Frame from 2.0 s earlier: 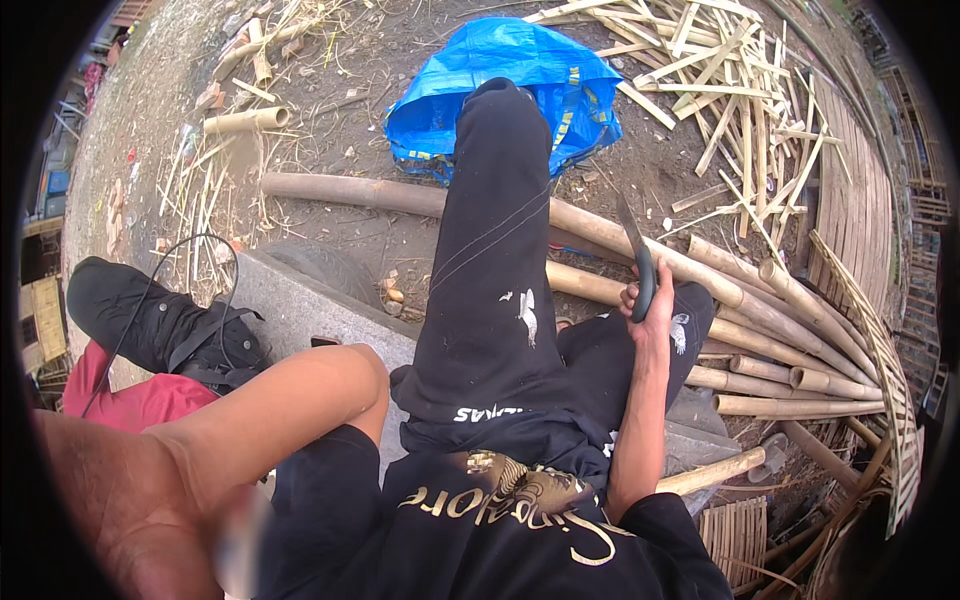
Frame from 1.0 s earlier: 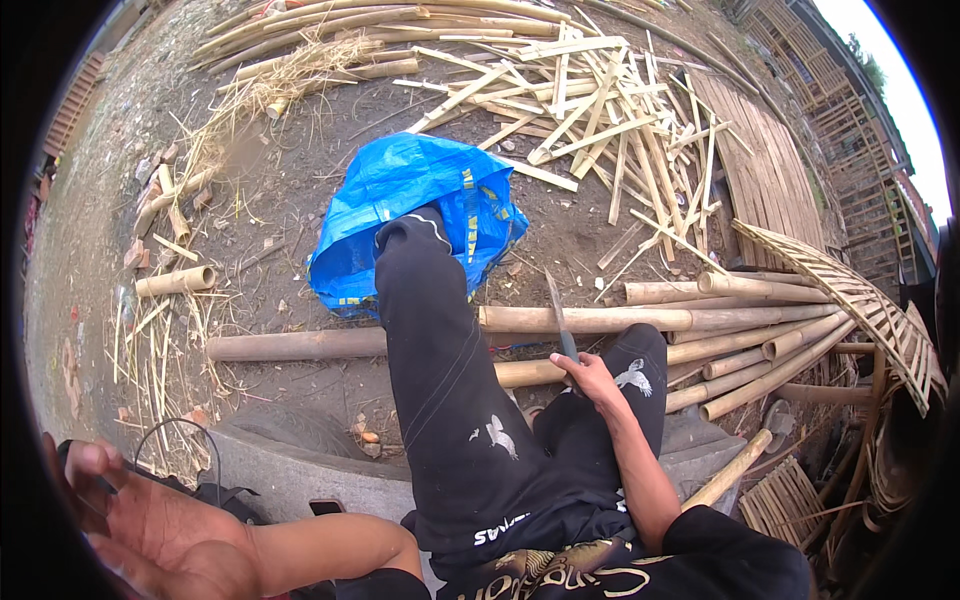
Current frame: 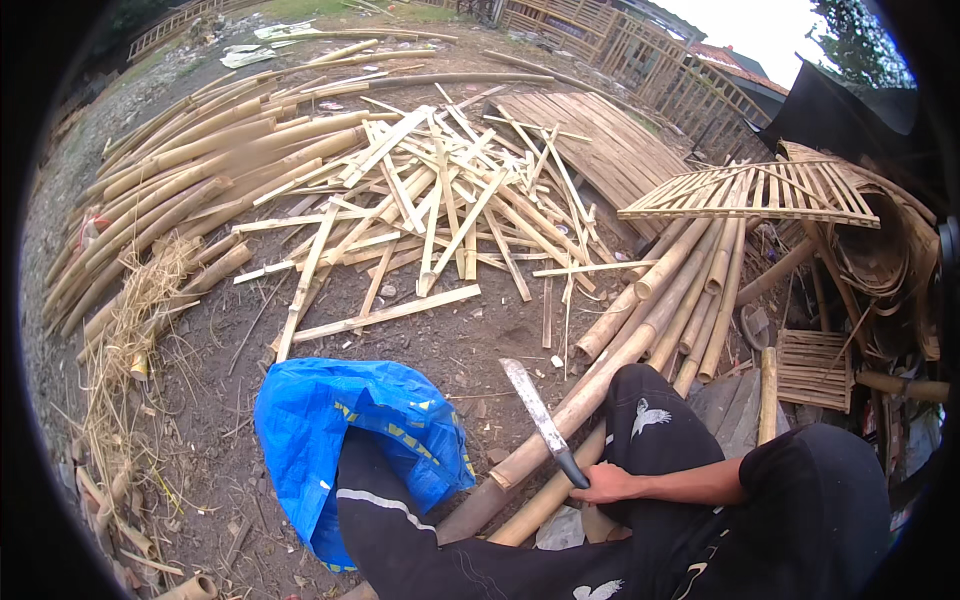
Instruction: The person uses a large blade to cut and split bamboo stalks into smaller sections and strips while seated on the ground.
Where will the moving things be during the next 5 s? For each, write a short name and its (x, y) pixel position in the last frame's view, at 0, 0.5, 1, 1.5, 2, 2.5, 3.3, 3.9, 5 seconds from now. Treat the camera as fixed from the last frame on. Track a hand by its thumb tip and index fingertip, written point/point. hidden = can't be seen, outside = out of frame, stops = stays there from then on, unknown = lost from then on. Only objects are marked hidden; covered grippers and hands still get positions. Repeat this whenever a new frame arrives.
machete with dark handle: (545, 424) (575, 428) (569, 422) (574, 426) (560, 424) (573, 425) (593, 428) (655, 416) (645, 420)
short thick bamboo tube: (186, 591) (186, 591) (178, 580) (184, 589) (181, 571) (93, 472) (628, 311) (659, 326) (223, 301)
left hand: (297, 596)/(283, 592) (217, 587)/(204, 579) (213, 591)/(201, 582) outside (185, 589)/(177, 575) unknown
right hand: (572, 494)/(584, 491) (596, 503)/(616, 494) (590, 496)/(615, 481) (593, 499)/(615, 485) (587, 483)/(599, 473) (599, 471)/(606, 460) (601, 451)/(602, 465) (665, 446)/(668, 459) (645, 448)/(650, 462)

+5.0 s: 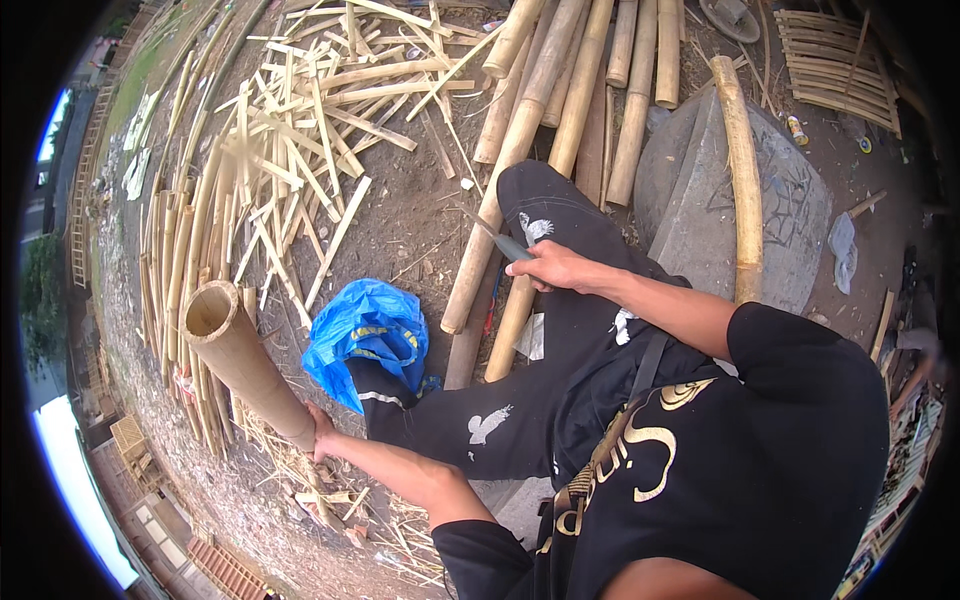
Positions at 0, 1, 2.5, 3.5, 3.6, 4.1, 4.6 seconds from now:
machete with dark handle: (499, 240) (500, 236) (332, 134) (352, 111) (352, 113) (327, 136) (355, 123)
short thick bamboo tube: (249, 364) (294, 372) (338, 129) (345, 124) (343, 123) (373, 145) (362, 120)
left hand: (303, 450)/(298, 420) (331, 404)/(325, 382) (363, 119)/(334, 123) (372, 123)/(354, 118) (366, 123)/(349, 118) (378, 144)/(359, 121) (387, 117)/(358, 116)
right hand: (510, 270)/(530, 278) (506, 267)/(526, 274) (379, 161)/(403, 189) (347, 118)/(367, 161) (346, 120)/(363, 161) (340, 186)/(363, 219) (375, 158)/(397, 188)

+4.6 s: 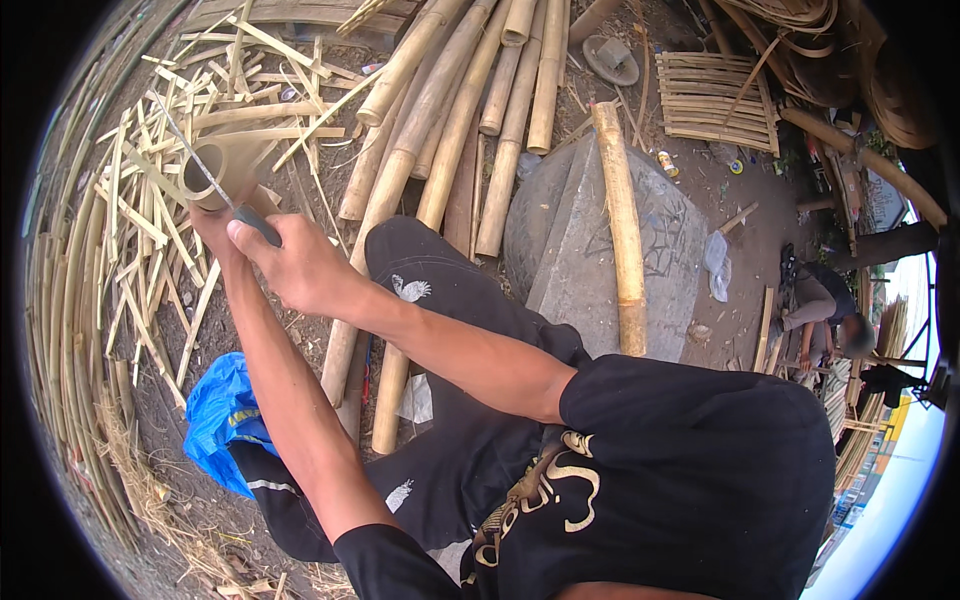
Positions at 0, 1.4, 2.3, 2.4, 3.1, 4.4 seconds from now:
machete with dark handle: (214, 183) (205, 190) (186, 206) (183, 207) (190, 199) (189, 198)
short thick bamboo tube: (222, 177) (225, 186) (217, 204) (213, 204) (246, 215) (246, 215)
left hand: (248, 174)/(218, 172) (244, 189)/(218, 176) (240, 202)/(211, 195) (237, 206)/(208, 197) (191, 293)/(226, 319) (204, 272)/(221, 303)
right hand: (234, 229)/(258, 263) (241, 216)/(266, 240) (223, 250)/(256, 276) (219, 250)/(253, 278) (686, 184)/(654, 122) unknown

